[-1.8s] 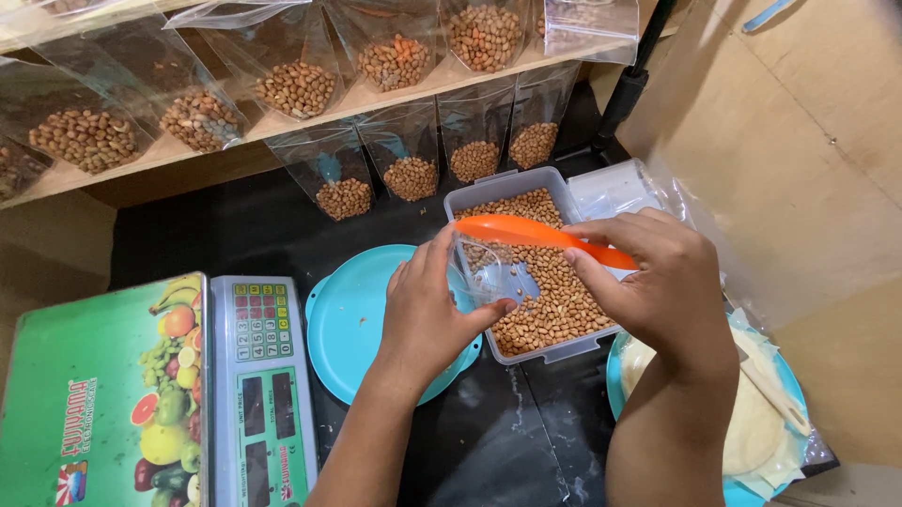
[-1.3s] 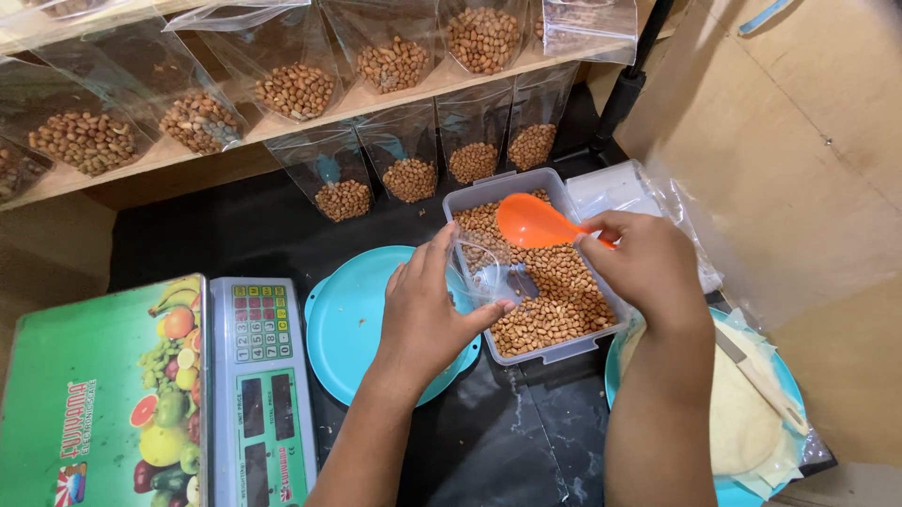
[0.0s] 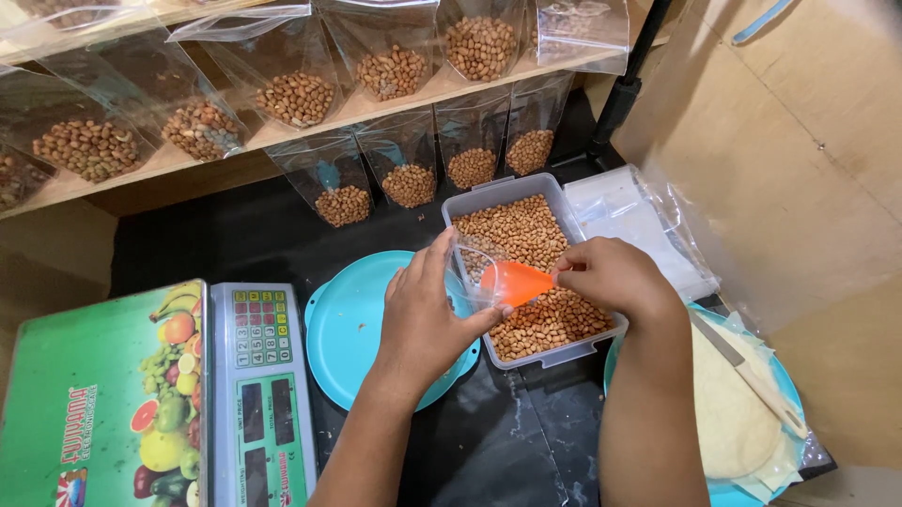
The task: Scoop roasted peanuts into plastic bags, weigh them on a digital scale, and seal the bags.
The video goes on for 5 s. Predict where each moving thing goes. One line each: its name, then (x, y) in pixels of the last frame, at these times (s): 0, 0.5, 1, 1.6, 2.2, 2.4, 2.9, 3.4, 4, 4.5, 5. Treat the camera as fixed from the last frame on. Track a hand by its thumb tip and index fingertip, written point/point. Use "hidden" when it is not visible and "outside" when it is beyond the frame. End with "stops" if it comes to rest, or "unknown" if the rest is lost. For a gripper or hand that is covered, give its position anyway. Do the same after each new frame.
orange plastic scoop: (533, 283) (544, 221) (556, 215) (525, 230) (519, 235) (527, 225) (555, 274) (527, 287) (511, 292) stops
clear zip bag of peanuts: (475, 279) (477, 279) (476, 279) (476, 279) (475, 279) (475, 278) (461, 272) (428, 261) (443, 277) (446, 280) (464, 256)
left hand: (508, 317)/(446, 230) (512, 317)/(448, 229) (512, 316)/(448, 229) (509, 315)/(447, 228) (509, 316)/(449, 227) (510, 313)/(448, 227) (497, 300)/(433, 225) (478, 274)/(392, 210) (454, 279)/(392, 218) (427, 274)/(394, 219) (391, 257)/(403, 213)
right hand: (562, 282)/(560, 276) (587, 234)/(581, 233) (595, 227)/(588, 225) (564, 244)/(564, 224) (559, 255)/(562, 228) (571, 241)/(575, 219) (586, 276)/(585, 271) (548, 293)/(546, 257) (483, 359)/(447, 274) (492, 359)/(454, 265) (503, 323)/(473, 273)

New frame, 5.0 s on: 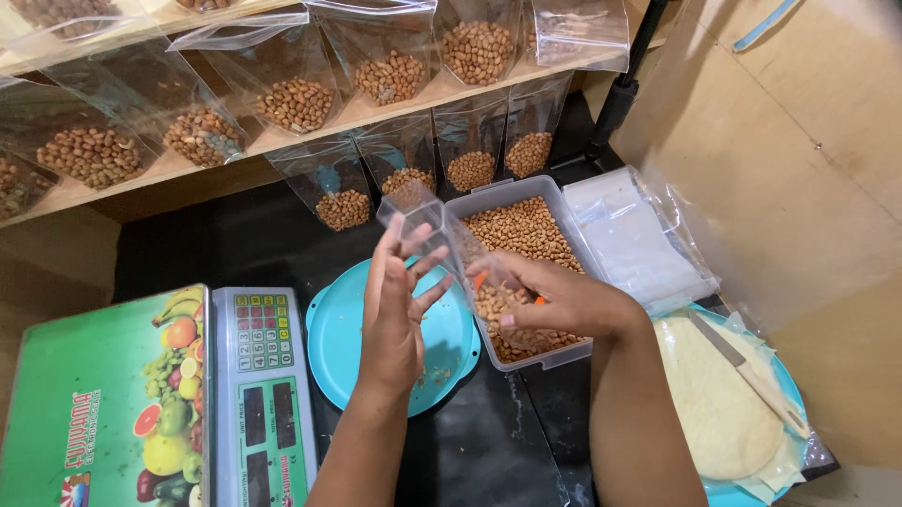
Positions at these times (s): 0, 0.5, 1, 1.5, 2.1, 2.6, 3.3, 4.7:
clear zip bag of peanuts: (462, 261) (502, 211) (485, 218) (484, 227) (491, 228) (487, 236) (491, 238) (503, 243)
left hand: (390, 262)/(402, 219) (456, 270)/(466, 243) (455, 271)/(467, 274) (452, 273)/(460, 283) (507, 322)/(495, 280) (511, 335)/(497, 293) (514, 337)/(495, 292) (510, 319)/(504, 305)
right hand: (500, 327)/(471, 277) (550, 268)/(481, 240) (534, 247)/(483, 241) (520, 318)/(496, 277) (524, 328)/(511, 295) (524, 336)/(507, 295) (530, 335)/(516, 307) (530, 332)/(517, 319)

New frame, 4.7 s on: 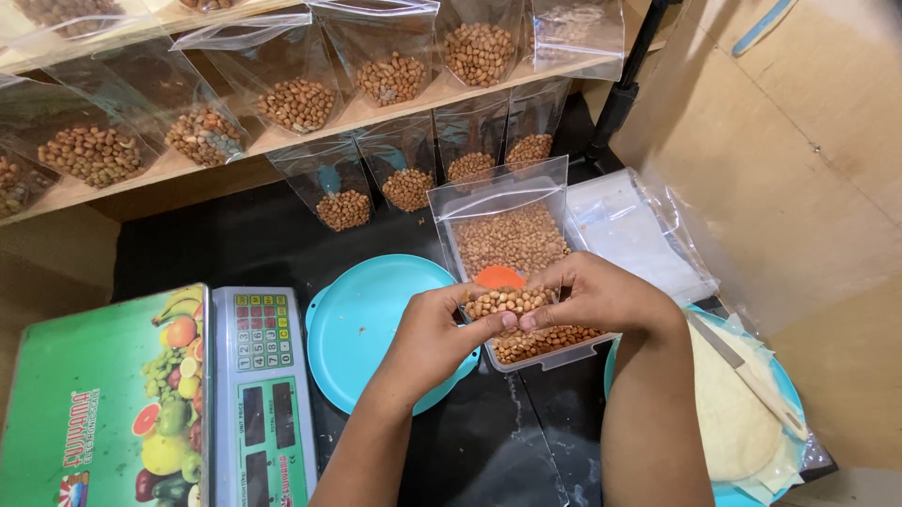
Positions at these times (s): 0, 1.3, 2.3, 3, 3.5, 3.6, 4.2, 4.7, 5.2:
left hand: (512, 318)/(506, 304) (509, 318)/(500, 306) (516, 338)/(498, 293) (516, 337)/(500, 290) (516, 337)/(500, 289) (517, 335)/(501, 289) (516, 330)/(502, 288) stops
right hand: (532, 331)/(518, 318) (533, 341)/(514, 310) (531, 337)/(521, 314) (529, 335)/(509, 303) stops

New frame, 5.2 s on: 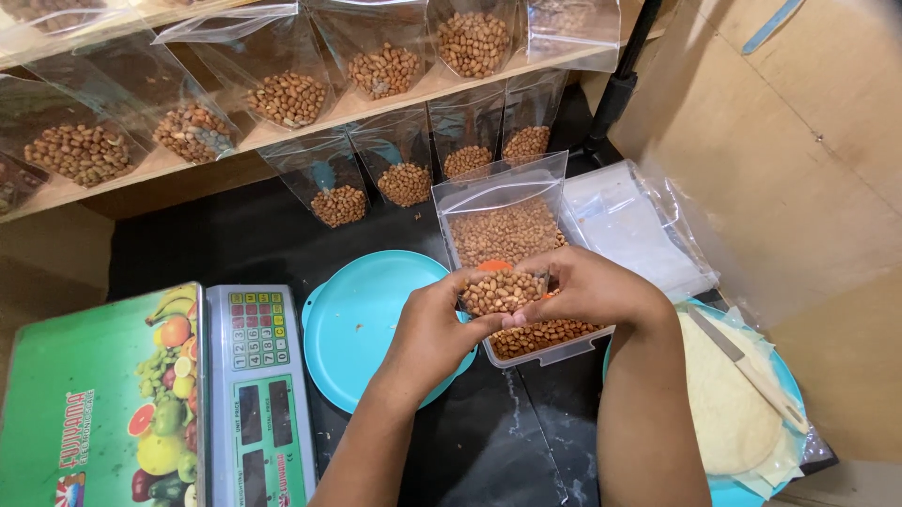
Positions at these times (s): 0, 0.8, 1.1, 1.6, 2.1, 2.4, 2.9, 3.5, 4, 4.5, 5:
left hand: (514, 323)/(496, 279) (516, 324)/(498, 281) (515, 323)/(496, 278) (514, 323)/(497, 278) (515, 323)/(496, 281) (512, 320)/(496, 277) (511, 320)/(496, 275) (512, 320)/(497, 278) (513, 320)/(497, 275) (511, 308)/(484, 271) (502, 308)/(483, 267)
right hand: (518, 323)/(504, 299) (519, 324)/(505, 299) (520, 324)/(506, 299) (523, 321)/(509, 293) (521, 321)/(507, 299) (518, 321)/(502, 294) (522, 316)/(503, 285) (520, 319)/(499, 280) (521, 319)/(500, 281) (510, 281)/(554, 160) (462, 276)/(557, 161)

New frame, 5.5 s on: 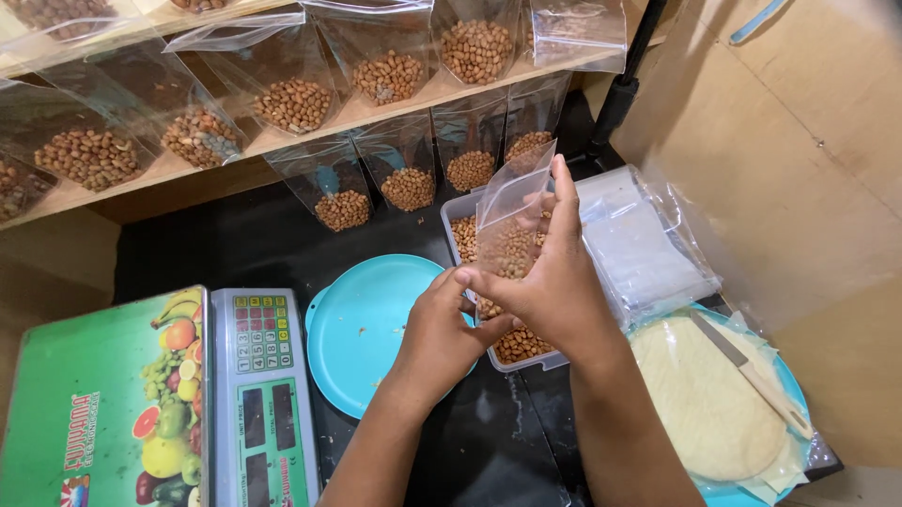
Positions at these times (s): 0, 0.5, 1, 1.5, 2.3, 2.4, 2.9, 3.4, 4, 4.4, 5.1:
clear zip bag of peanuts: (513, 234) (535, 230) (524, 239) (497, 257) (492, 265) stops
left hand: (518, 319)/(497, 278) (528, 323)/(496, 264) (528, 333)/(476, 237) (525, 328)/(472, 235) (522, 318)/(474, 235) (519, 317)/(475, 237) (511, 306)/(471, 236) (507, 299)/(471, 238) stops
right hand: (462, 277)/(564, 161) (492, 265)/(574, 153) (499, 286)/(539, 164) (486, 307)/(500, 186) (502, 323)/(490, 200) (497, 324)/(493, 201) (488, 317)/(486, 205) stops

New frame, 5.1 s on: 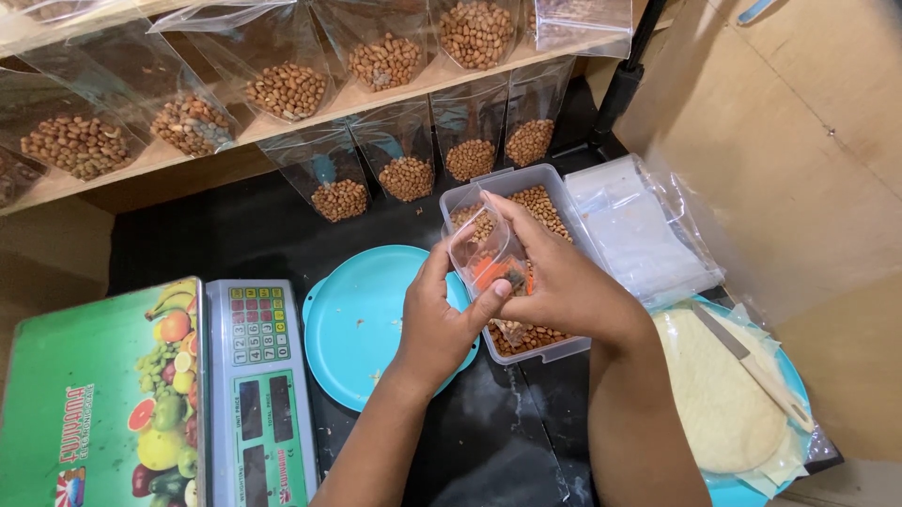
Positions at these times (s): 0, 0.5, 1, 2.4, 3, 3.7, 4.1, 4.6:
orange plastic scoop: (502, 275) (502, 275) (502, 275) (502, 275) (502, 275) (502, 275) (502, 275) (522, 283)
clear zip bag of peanuts: (489, 255) (488, 255) (487, 256) (490, 258) (498, 276) (486, 284) (471, 286) (454, 282)
left hand: (508, 284)/(473, 229) (507, 285)/(472, 231) (506, 285)/(473, 231) (510, 288)/(472, 232) (519, 326)/(484, 229) (521, 324)/(482, 243) (518, 321)/(459, 248) (505, 309)/(444, 241)
right hand: (490, 306)/(486, 196) (489, 305)/(486, 197) (487, 306)/(484, 199) (483, 307)/(486, 198) (500, 335)/(479, 212) (507, 338)/(470, 220) (537, 306)/(524, 192) (541, 303)/(546, 280)

